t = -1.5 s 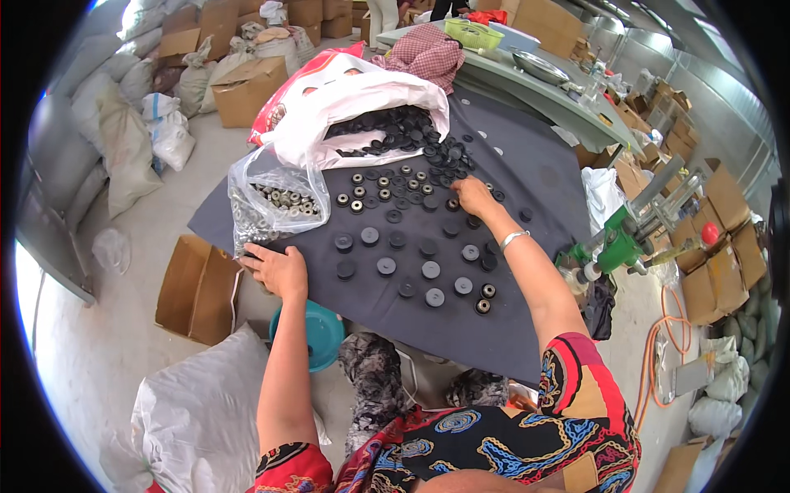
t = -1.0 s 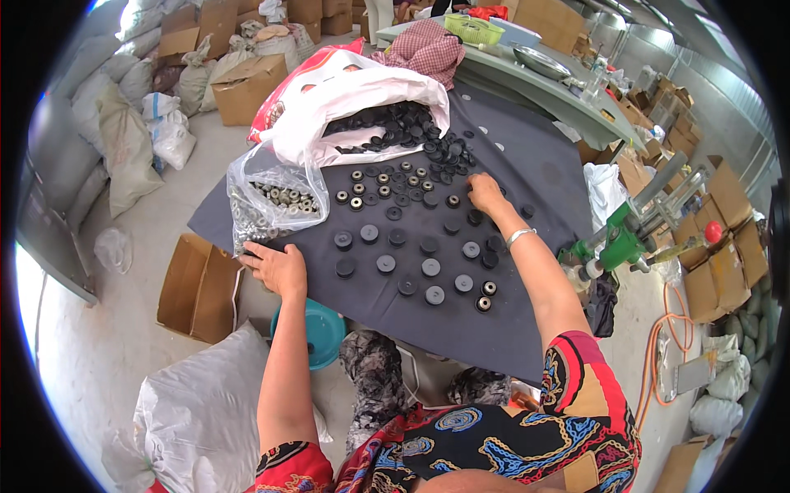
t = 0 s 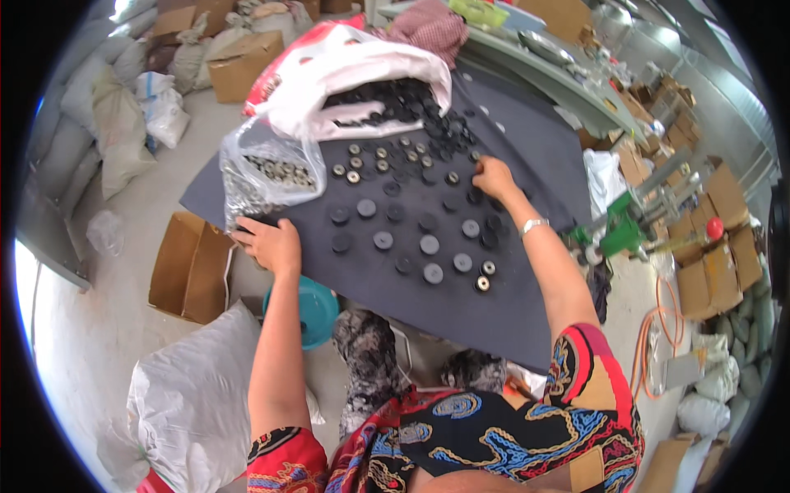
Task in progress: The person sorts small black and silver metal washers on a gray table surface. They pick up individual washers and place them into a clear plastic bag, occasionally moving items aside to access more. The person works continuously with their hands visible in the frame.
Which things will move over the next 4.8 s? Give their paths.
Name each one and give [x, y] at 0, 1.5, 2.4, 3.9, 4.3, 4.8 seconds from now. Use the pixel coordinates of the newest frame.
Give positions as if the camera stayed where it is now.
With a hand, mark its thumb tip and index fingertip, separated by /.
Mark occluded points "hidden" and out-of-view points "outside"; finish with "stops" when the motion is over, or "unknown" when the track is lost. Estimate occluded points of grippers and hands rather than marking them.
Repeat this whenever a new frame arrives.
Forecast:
right hand: [475, 180]/[476, 170] [447, 157]/[447, 144] [461, 161]/[462, 151] [430, 166]/[429, 152] [437, 158]/[437, 148] [433, 181]/[429, 167]

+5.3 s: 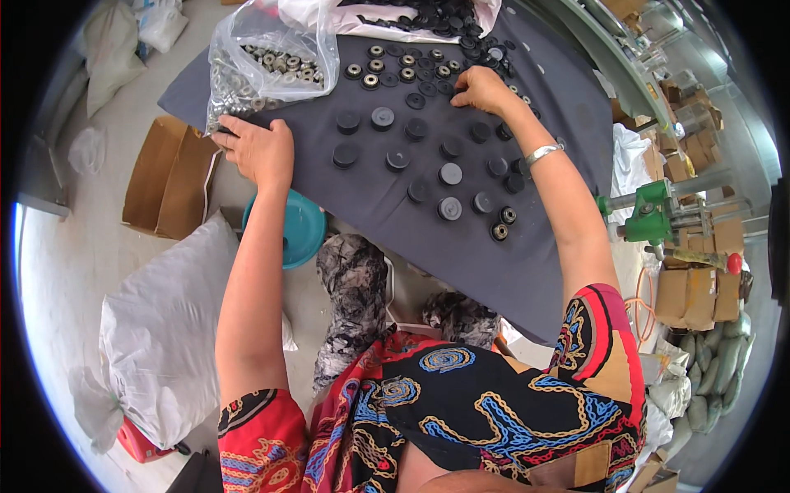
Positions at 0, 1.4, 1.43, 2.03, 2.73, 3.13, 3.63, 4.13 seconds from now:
black plastic disc: [415, 101] [389, 79] [388, 81] [395, 77] [376, 78] [373, 75] [373, 84] [373, 84]
right hand: [456, 104]/[460, 91] [390, 88]/[389, 76] [388, 88]/[386, 76] [395, 91]/[394, 76] [382, 85]/[378, 69] [376, 84]/[372, 68] [375, 91]/[372, 76] [419, 105]/[423, 89]

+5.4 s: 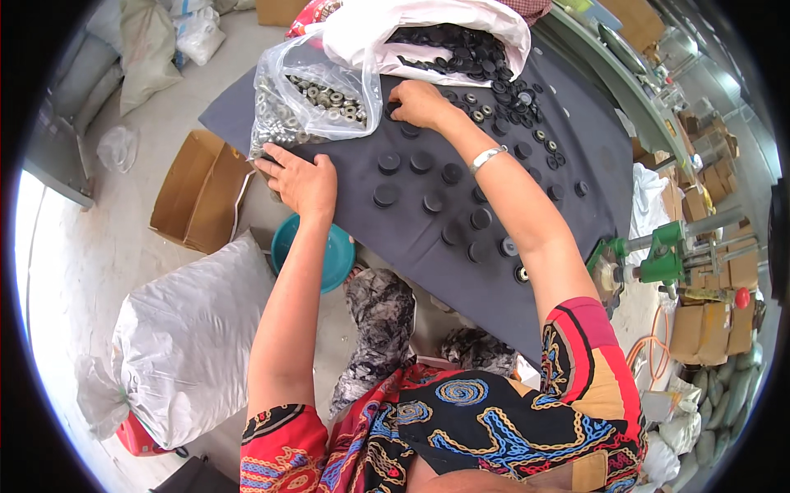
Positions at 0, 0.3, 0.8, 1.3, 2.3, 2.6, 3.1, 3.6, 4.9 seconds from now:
black plastic disc: hidden hidden [451, 137] [458, 134] [416, 102] [419, 111] stops
right hand: [397, 116]/[393, 101] [417, 103]/[413, 92] [450, 145]/[448, 130] [453, 145]/[453, 127] [415, 114]/[414, 97] [454, 92]/[450, 79] [458, 127]/[445, 120] [466, 119]/[457, 112] [465, 144]/[467, 131]

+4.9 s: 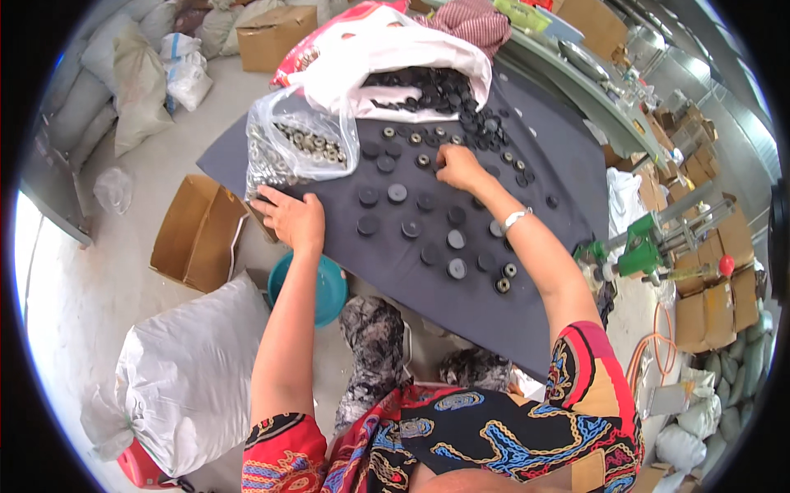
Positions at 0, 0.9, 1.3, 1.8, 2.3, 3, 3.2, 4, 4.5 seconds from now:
black plastic disc: [441, 163] [422, 155] [422, 156] [425, 168] stops
right hand: [440, 176]/[441, 164] [421, 164]/[422, 148] [421, 166]/[421, 150] [450, 162]/[451, 151] [438, 165]/[436, 157] [419, 142]/[416, 128] [415, 144]/[413, 131] [433, 143]/[435, 132] [436, 148]/[433, 137]

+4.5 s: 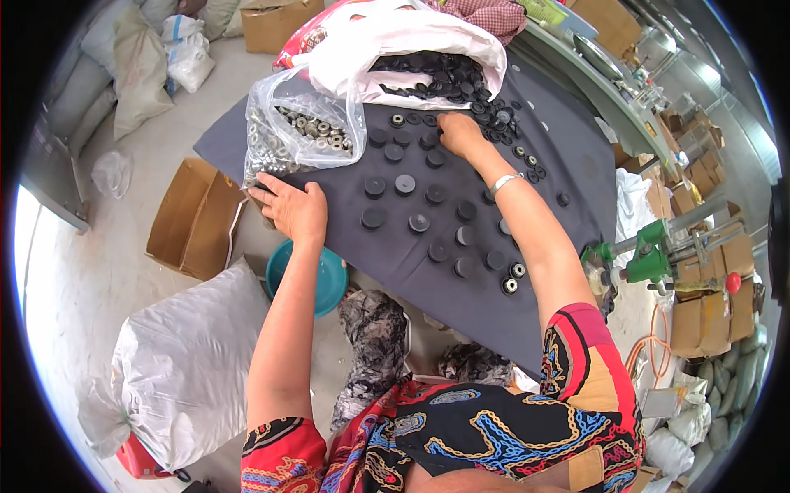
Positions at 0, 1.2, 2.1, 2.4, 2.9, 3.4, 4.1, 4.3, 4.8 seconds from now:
black plastic disc: [441, 127] [397, 118] stops
right hand: [444, 137]/[442, 125] [401, 123]/[399, 112] [398, 118]/[403, 111] [444, 122]/[445, 116] [426, 123]/[428, 114] [444, 139]/[440, 125] [462, 140]/[460, 127] [460, 141]/[461, 131] [443, 130]/[445, 123]

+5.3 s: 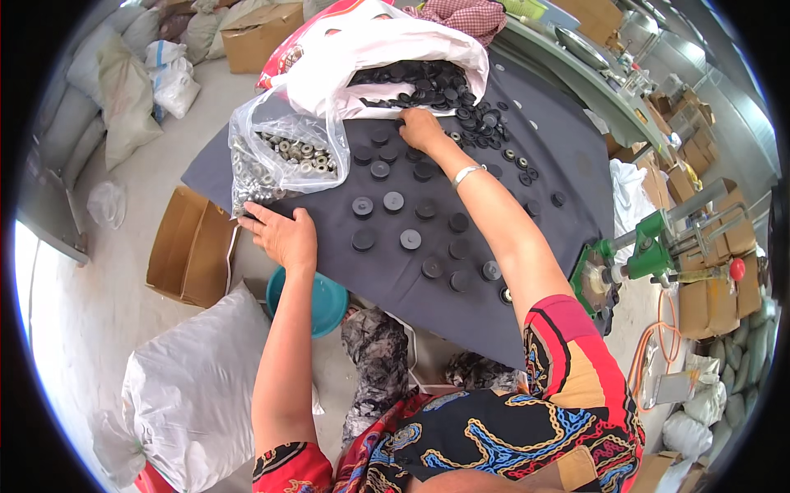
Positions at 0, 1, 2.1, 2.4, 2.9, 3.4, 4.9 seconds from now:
black plastic disc: hidden hidden hidden hidden hidden [470, 135] [452, 134]
right hand: [401, 129]/[403, 121] [416, 130]/[420, 121] [437, 135]/[438, 124] [448, 123]/[450, 115] [466, 141]/[475, 137] [476, 143]/[483, 140] [453, 142]/[453, 128]

